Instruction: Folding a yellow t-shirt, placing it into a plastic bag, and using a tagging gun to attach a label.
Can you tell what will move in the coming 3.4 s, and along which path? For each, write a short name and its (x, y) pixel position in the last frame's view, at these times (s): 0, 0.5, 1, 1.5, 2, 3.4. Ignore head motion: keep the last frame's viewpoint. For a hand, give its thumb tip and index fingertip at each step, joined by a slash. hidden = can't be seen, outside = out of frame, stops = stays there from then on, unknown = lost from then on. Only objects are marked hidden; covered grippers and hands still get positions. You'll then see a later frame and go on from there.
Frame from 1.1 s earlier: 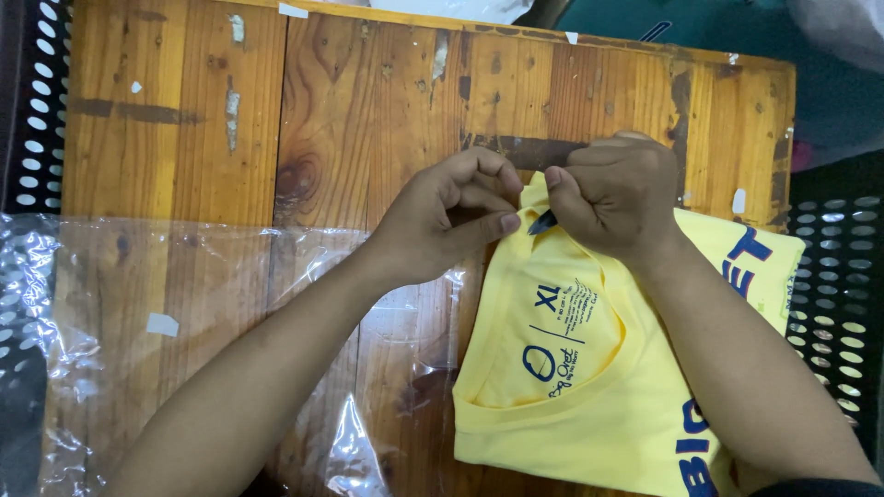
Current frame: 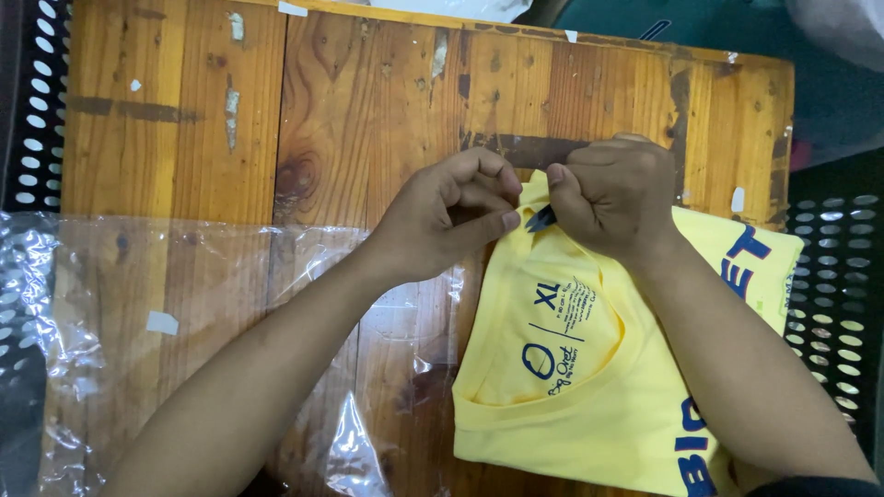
yellow t-shirt: (624, 345) (625, 345) (628, 346) (628, 346) (642, 361) (634, 382)
small thread snips: (565, 207) (564, 208) (602, 172) (598, 176) (617, 168) (637, 155)
left hand: (512, 221)/(519, 192) (514, 222)/(519, 192) (509, 203)/(520, 167) (507, 200)/(512, 162) (452, 171)/(463, 114) (517, 290)/(566, 231)
right hand: (556, 164)/(597, 209) (555, 159)/(594, 208) (533, 215)/(587, 200) (537, 210)/(595, 201) (567, 172)/(606, 187) (768, 295)/(765, 235)

